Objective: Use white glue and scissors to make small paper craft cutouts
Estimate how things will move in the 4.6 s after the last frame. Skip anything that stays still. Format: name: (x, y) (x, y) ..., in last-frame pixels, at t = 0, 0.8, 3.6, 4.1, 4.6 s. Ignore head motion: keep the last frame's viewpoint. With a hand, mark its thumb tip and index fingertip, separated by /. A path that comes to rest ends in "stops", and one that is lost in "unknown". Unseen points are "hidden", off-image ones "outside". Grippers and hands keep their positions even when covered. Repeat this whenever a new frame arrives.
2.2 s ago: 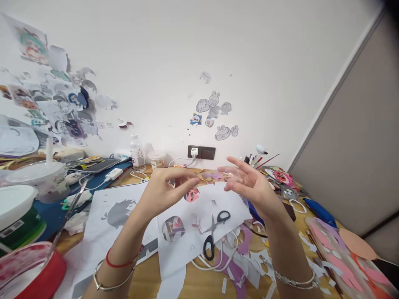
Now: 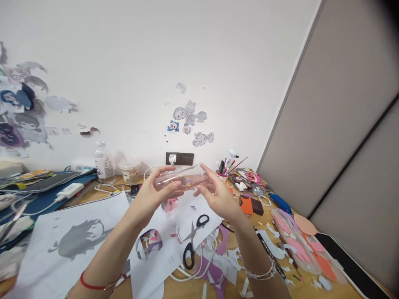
clear plastic case: (181, 177) (180, 209) (153, 172) (155, 172) (159, 167)
purple paper character cutout: hidden hidden hidden (240, 177) (174, 162)
left hand: (181, 180)/(174, 169) (184, 214)/(186, 205) (153, 165)/(163, 171) (154, 165)/(162, 169) (159, 171)/(161, 164)
right hand: (198, 186)/(200, 163) (190, 192)/(184, 184) unknown

